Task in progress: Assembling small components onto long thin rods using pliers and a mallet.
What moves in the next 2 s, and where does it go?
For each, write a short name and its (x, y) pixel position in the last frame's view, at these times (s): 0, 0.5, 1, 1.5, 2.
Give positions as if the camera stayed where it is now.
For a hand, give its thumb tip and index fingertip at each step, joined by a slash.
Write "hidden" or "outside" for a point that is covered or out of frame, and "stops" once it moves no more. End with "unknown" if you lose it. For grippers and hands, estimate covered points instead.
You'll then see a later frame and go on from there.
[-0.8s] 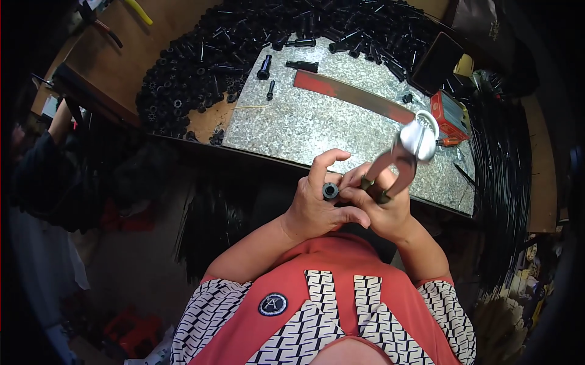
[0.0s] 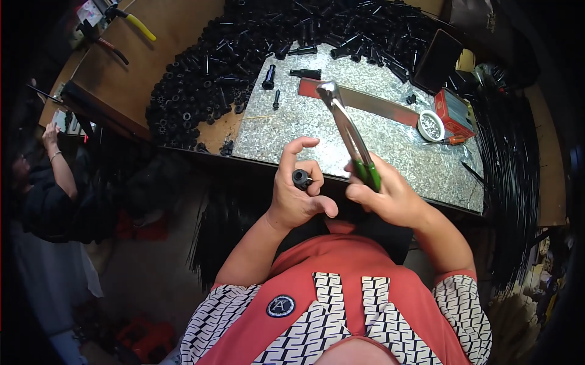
green-handled metal pincer pliers: (350, 135) (359, 192) (367, 191) (363, 193) (370, 205)
black plastic tubular component: (301, 179) (307, 174) (315, 177) (314, 176) (318, 187)
left hand: (338, 212)/(313, 142) (353, 204)/(327, 148) (362, 204)/(332, 150) (358, 203)/(329, 152) (357, 204)/(339, 162)
right hand: (347, 193)/(350, 173) (395, 211)/(383, 179) (401, 201)/(390, 174) (398, 211)/(386, 175) (408, 218)/(394, 191)

